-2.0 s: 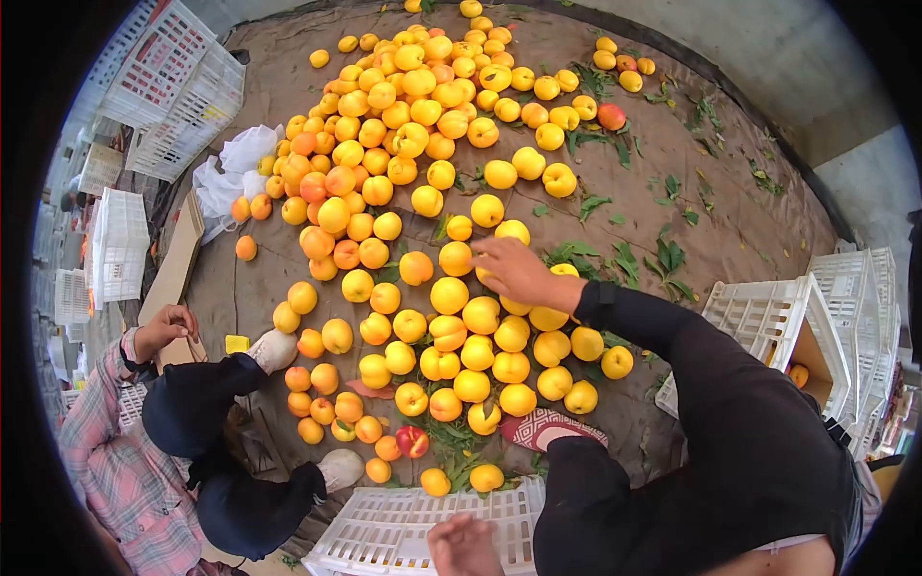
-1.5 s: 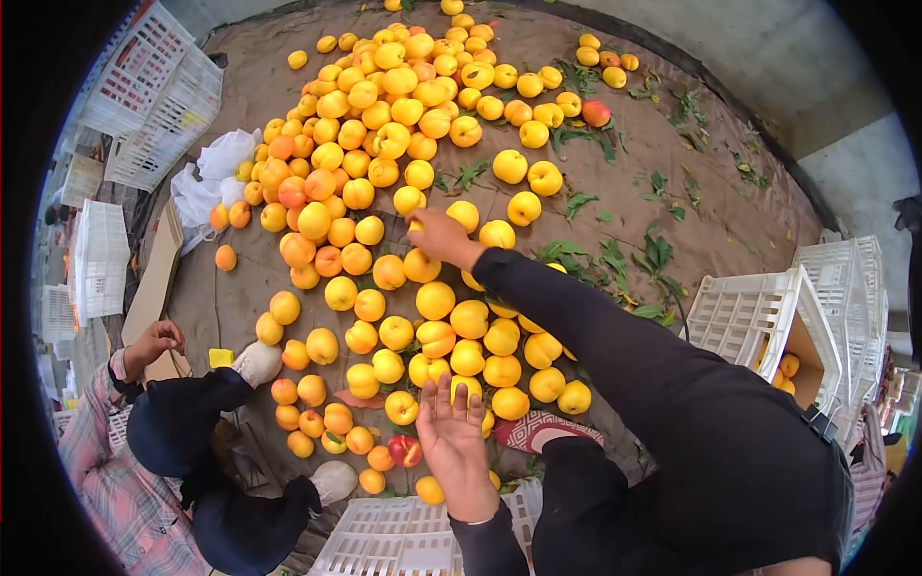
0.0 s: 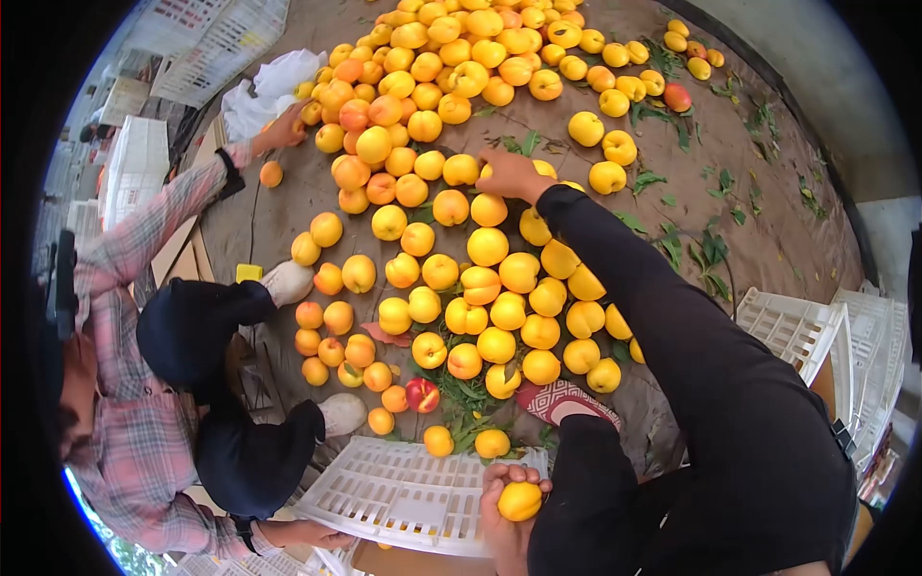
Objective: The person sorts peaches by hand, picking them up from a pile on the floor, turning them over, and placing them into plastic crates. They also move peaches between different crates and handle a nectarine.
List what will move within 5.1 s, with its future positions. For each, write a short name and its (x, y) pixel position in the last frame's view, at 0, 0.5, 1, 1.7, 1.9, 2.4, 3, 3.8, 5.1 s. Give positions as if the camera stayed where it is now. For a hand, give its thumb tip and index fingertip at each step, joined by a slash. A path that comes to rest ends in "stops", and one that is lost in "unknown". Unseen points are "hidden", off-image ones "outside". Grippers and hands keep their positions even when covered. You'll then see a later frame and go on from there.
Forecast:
yellow peach: (519, 501) (482, 506) (442, 517) outside outside hidden hidden hidden hidden
yellow peach: (488, 173) hidden hidden outside outside hidden hidden hidden hidden
yellow peach: (461, 170) (420, 169) (436, 220) outside outside outside outside outside hidden
left hand: (490, 485)/(503, 474) (457, 491)/(462, 478) (417, 496)/(426, 471) outside outside outside outside outside outside
right hand: (477, 179)/(479, 159) (426, 163)/(428, 155) (437, 231)/(436, 211) outside outside outside outside outside outside

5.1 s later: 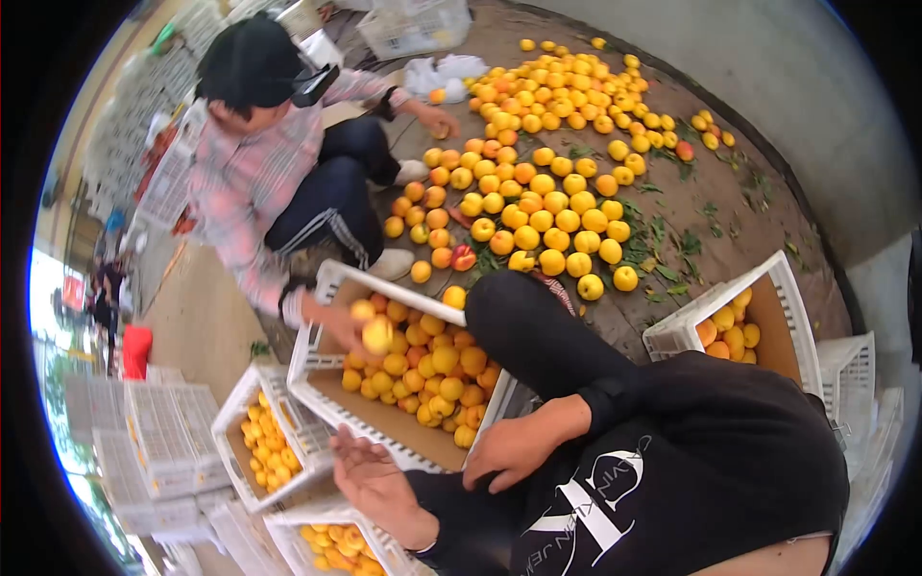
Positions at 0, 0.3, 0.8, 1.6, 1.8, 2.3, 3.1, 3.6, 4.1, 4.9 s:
yellow peach: (585, 167) (585, 167) (585, 167) (582, 161) (581, 159) (522, 217) (527, 251) (513, 233) (511, 251) (431, 399)
yellow peach: (618, 150) (618, 150) (618, 150) (618, 150) (618, 150) (614, 146) (513, 216) (495, 204) (484, 226) (401, 379)
yellow-orange peach: (606, 184) (606, 184) (606, 184) (606, 184) (606, 184) (606, 184) (606, 184) (604, 185) (521, 198) (420, 363)
left hand: (334, 462)/(334, 437) (420, 343)/(425, 326) (452, 266)/(460, 257) (470, 209)/(483, 204) (492, 192)/(505, 191) (508, 191)/(525, 196) (499, 210)/(521, 218) (479, 195)/(507, 198) (465, 216)/(497, 213) (388, 373)/(410, 368)
right hand: (497, 489)/(473, 484) (512, 312)/(484, 303) (562, 234)/(561, 226) (577, 161)/(582, 143) (572, 160)/(580, 151) (603, 147)/(610, 131) (523, 199)/(503, 197) (599, 188)/(599, 170) (530, 179)/(514, 184) (522, 245)/(497, 263)

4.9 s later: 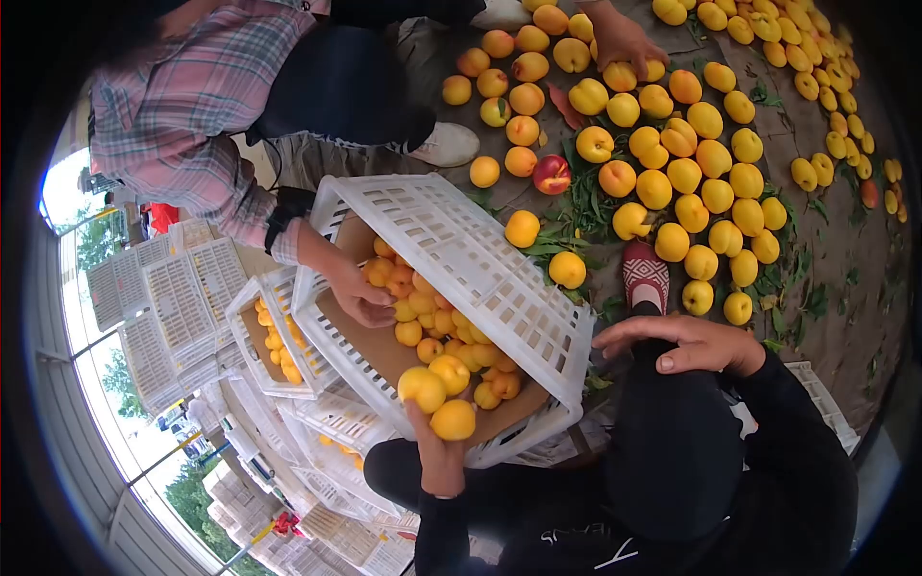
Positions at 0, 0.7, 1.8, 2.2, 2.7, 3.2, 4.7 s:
yellow-orange peach: (671, 242) (675, 229) (626, 308) (631, 335) (595, 422) hidden hidden
yellow peach: (683, 174) (683, 174) (681, 174) (652, 197) (505, 370) hidden hidden
yellow peach: (713, 157) (713, 157) (713, 157) (713, 157) (720, 193) (720, 191) (568, 406)
left hand: (402, 402)/(434, 377) (475, 353)/(487, 334) (576, 289)/(604, 274) (564, 283)/(604, 279) (499, 377)/(537, 342) (465, 360)/(466, 338) (514, 394)/(565, 364)
right hand: (660, 370)/(607, 339) (654, 260)/(648, 237) (685, 192)/(691, 161) (680, 202)/(671, 177) (722, 207)/(718, 183) (720, 205)/(727, 176) (785, 188)/(746, 160)

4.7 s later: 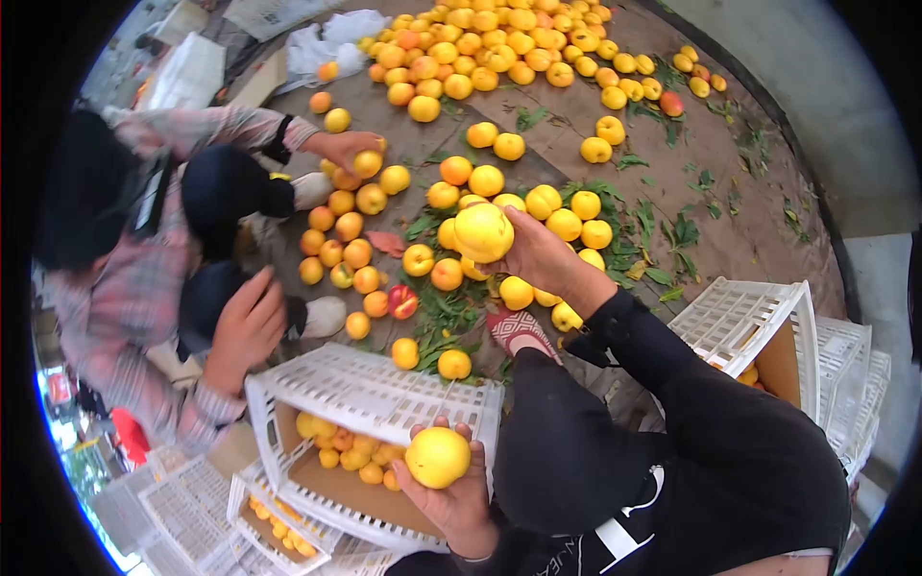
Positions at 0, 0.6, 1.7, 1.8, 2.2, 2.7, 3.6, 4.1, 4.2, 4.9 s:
yellow peach: (436, 456) outside outside outside hidden hidden hidden hidden hidden hidden
yellow peach: (483, 232) (454, 557) outside outside hidden hidden hidden hidden hidden hidden
yellow peach: (509, 145) (509, 145) (509, 145) (509, 145) (509, 145) (509, 145) (509, 145) (506, 145) (503, 149) (448, 303)
left hand: (389, 463)/(413, 430) outside outside outside outside outside (461, 482)/(461, 459) (438, 305)/(437, 292) (431, 285)/(432, 272) (421, 278)/(441, 270)
right hand: (507, 205)/(469, 212) (479, 574)/(412, 524) outside/(391, 567) (430, 564)/(393, 555) outside/(407, 570) (500, 440)/(482, 426) (506, 308)/(497, 295) (510, 156)/(513, 126) (504, 156)/(505, 126) (466, 154)/(465, 126)

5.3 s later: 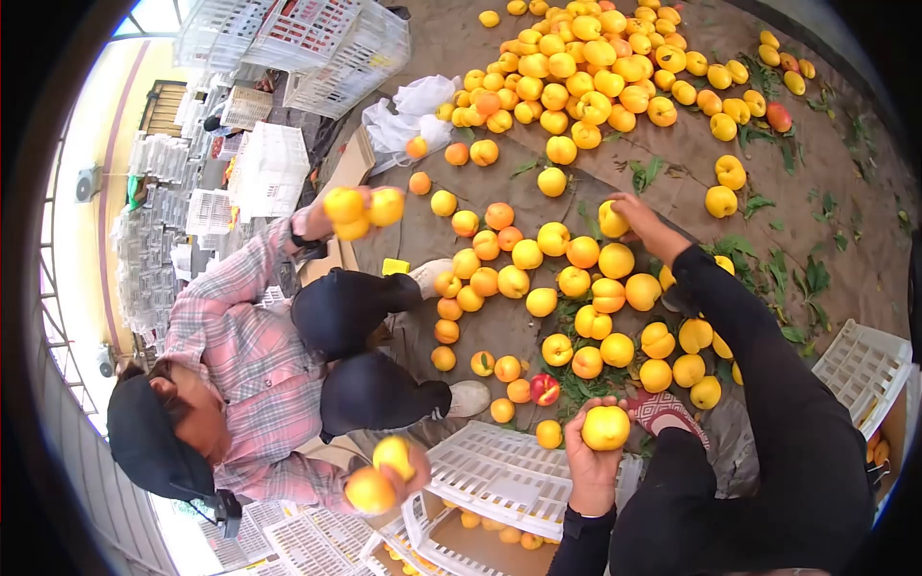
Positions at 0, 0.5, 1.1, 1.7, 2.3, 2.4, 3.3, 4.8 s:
yellow peach: (605, 428) (653, 451) (602, 461) outside hidden hidden hidden hidden
yellow peach: (614, 219) (652, 402) (582, 415) outside outside outside hidden hidden
yellow peach: (720, 202) (720, 202) (710, 187) (597, 385) outside outside hidden hidden
yellow peach: (730, 173) (730, 173) (722, 158) (636, 330) outside outside hidden hidden
left hand: (578, 413)/(597, 402) (618, 417)/(657, 402) (552, 445)/(593, 404) outside outside/(544, 575) outside outside (585, 548)/(593, 529)
right hand: (611, 214)/(604, 207) (646, 361)/(624, 356) (714, 201)/(715, 170) (671, 316)/(605, 359) outside outside outside (683, 329)/(678, 324)

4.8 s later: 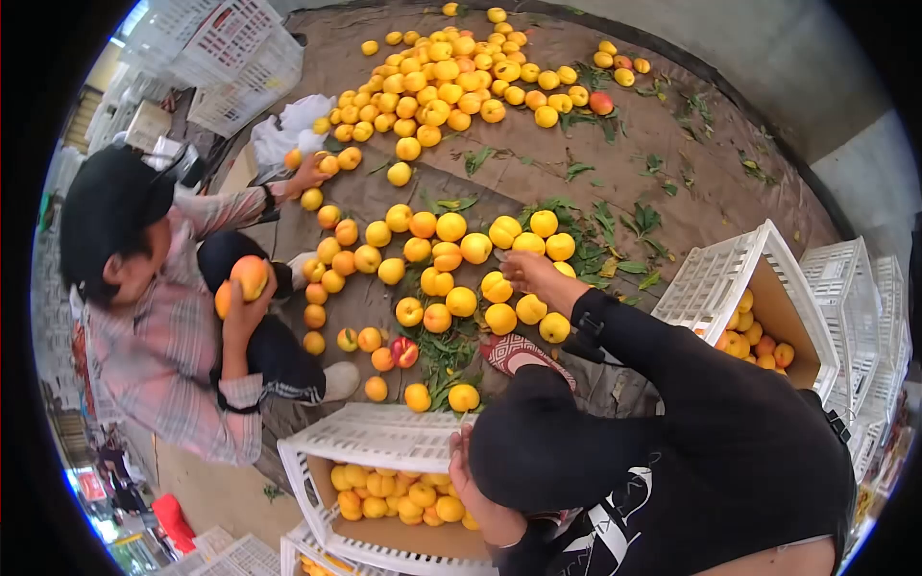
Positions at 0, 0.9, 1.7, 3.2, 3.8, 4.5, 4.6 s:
orange-blushed peach: (422, 225) (407, 222) (369, 375) hidden hidden hidden hidden
yellow peach: (399, 217) (399, 217) (392, 221) outside (479, 554) hidden hidden
left hand: (460, 455)/(461, 434) (393, 334)/(399, 318) (361, 390)/(371, 373) outside (496, 547)/(457, 557) (452, 501)/(436, 496) (445, 481)/(432, 474)
right hand: (505, 256)/(503, 257) (408, 238)/(409, 217) (396, 230)/(386, 210) outside/(461, 574) outside/(470, 570) (455, 403)/(453, 412) (463, 365)/(463, 370)

